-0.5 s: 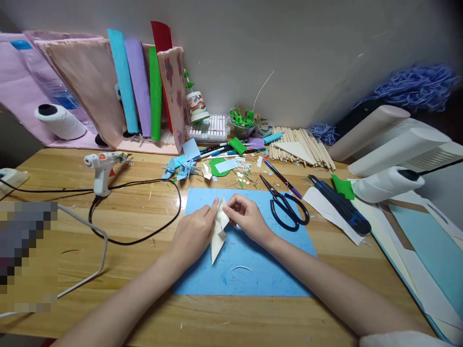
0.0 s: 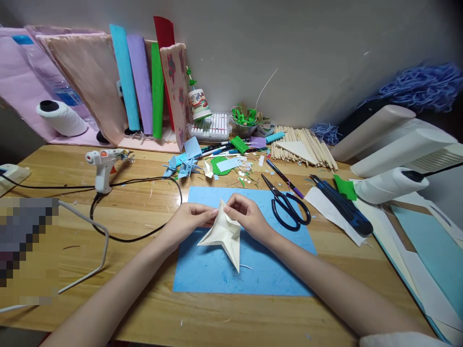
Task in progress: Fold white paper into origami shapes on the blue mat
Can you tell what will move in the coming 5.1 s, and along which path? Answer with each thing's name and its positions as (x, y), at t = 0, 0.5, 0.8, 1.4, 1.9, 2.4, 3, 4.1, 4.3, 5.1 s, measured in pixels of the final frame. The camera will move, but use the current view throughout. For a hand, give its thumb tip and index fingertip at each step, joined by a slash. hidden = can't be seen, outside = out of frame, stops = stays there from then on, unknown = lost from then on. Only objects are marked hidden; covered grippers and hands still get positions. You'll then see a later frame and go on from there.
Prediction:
white origami paper star: (225, 235) (226, 240) (226, 239) (228, 240) (229, 243) (226, 245) (231, 243) (233, 237) (232, 240) (237, 230)
left hand: (220, 211)/(224, 216) (225, 214)/(223, 214) (226, 216)/(223, 216) (229, 217)/(223, 217) (228, 217)/(221, 221) (227, 216)/(222, 219) (230, 219)/(225, 224) (231, 222)/(227, 241) (229, 222)/(225, 240) (228, 224)/(228, 215)
right hand: (224, 208)/(229, 213) (223, 208)/(226, 218) (223, 209)/(225, 215) (225, 207)/(221, 211) (222, 210)/(223, 214) (224, 208)/(220, 211) (224, 206)/(223, 213) (225, 207)/(226, 211) (221, 212)/(223, 215) (230, 198)/(232, 205)

